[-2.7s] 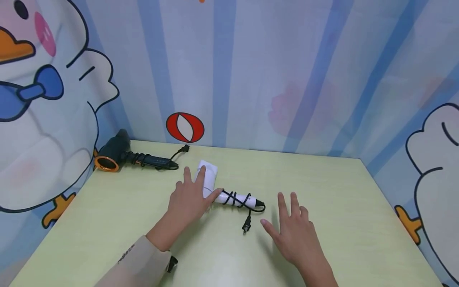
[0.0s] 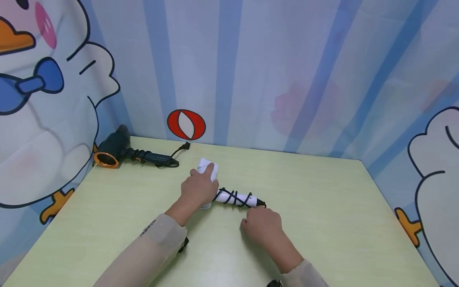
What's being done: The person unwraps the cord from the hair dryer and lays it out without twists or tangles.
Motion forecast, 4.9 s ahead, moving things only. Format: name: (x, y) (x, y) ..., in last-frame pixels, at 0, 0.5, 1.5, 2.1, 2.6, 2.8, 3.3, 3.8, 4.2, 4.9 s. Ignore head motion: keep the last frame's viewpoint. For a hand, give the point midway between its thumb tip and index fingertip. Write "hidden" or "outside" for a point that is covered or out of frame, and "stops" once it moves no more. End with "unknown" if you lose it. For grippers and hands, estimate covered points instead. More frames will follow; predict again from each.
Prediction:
white hair dryer with black cord: (221, 196) (221, 195) (220, 191) (218, 193) (218, 197) (217, 196) (215, 193) (214, 192) (213, 190) (213, 188)
right hand: (246, 218) (249, 218) (260, 213) (274, 205) (278, 201) (278, 202) (278, 209) (275, 218) (273, 221) (272, 217)

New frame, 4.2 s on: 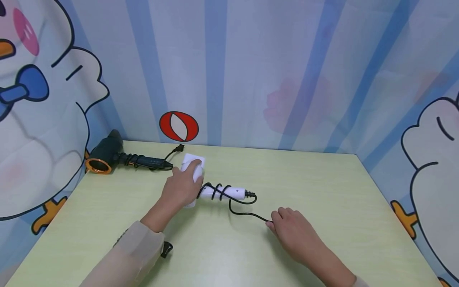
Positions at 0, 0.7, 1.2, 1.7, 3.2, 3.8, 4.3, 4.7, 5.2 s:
white hair dryer with black cord: (207, 191) (207, 190) (207, 191) (210, 193) (212, 201) (212, 201) (212, 200) stops
right hand: (269, 220) (268, 215) (271, 209) (273, 199) (272, 174) (273, 171) (270, 181) (270, 186) (266, 201)

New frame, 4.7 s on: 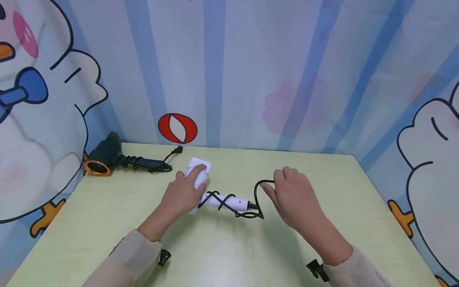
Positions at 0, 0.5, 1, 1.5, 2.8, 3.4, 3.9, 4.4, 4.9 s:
white hair dryer with black cord: (212, 200) (210, 198) (209, 196) (207, 193) (206, 191) (205, 192) (206, 194) (207, 196) (207, 198)
left hand: (207, 172) (205, 171) (204, 170) (201, 167) (200, 165) (199, 166) (200, 167) stops
right hand: (269, 187) (266, 201) (267, 211) (267, 215) (273, 202) (273, 195) (275, 188) (276, 182) (277, 177)

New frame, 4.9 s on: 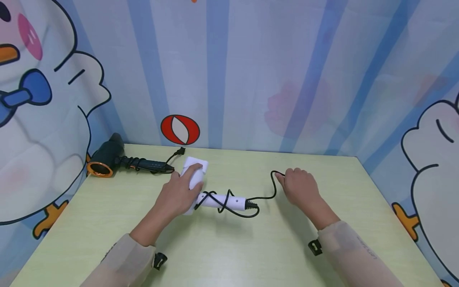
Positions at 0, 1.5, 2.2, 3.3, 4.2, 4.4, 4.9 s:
right hand: (279, 178) (284, 165) (285, 173) (278, 207) (270, 225) (269, 227) (272, 218)

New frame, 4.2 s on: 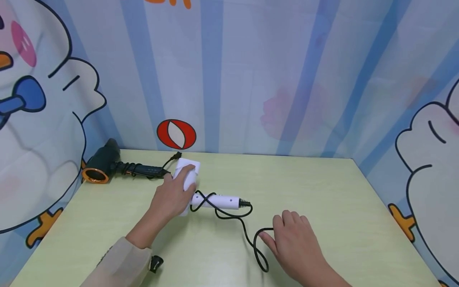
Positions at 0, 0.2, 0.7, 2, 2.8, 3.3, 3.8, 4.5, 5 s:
right hand: (267, 229) (267, 230) (270, 221) (274, 198) (276, 184) (279, 175) (291, 177) (300, 186) (306, 188)

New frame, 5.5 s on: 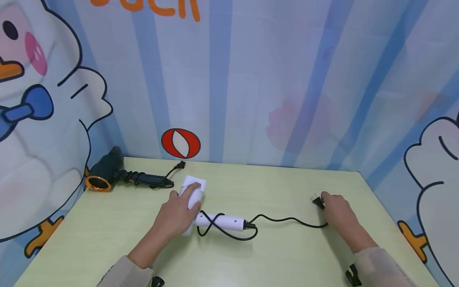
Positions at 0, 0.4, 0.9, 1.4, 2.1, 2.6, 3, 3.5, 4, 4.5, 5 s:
right hand: (317, 199) (317, 196) (318, 197) (301, 184) (281, 194) (272, 196) (264, 204) (271, 210) stops

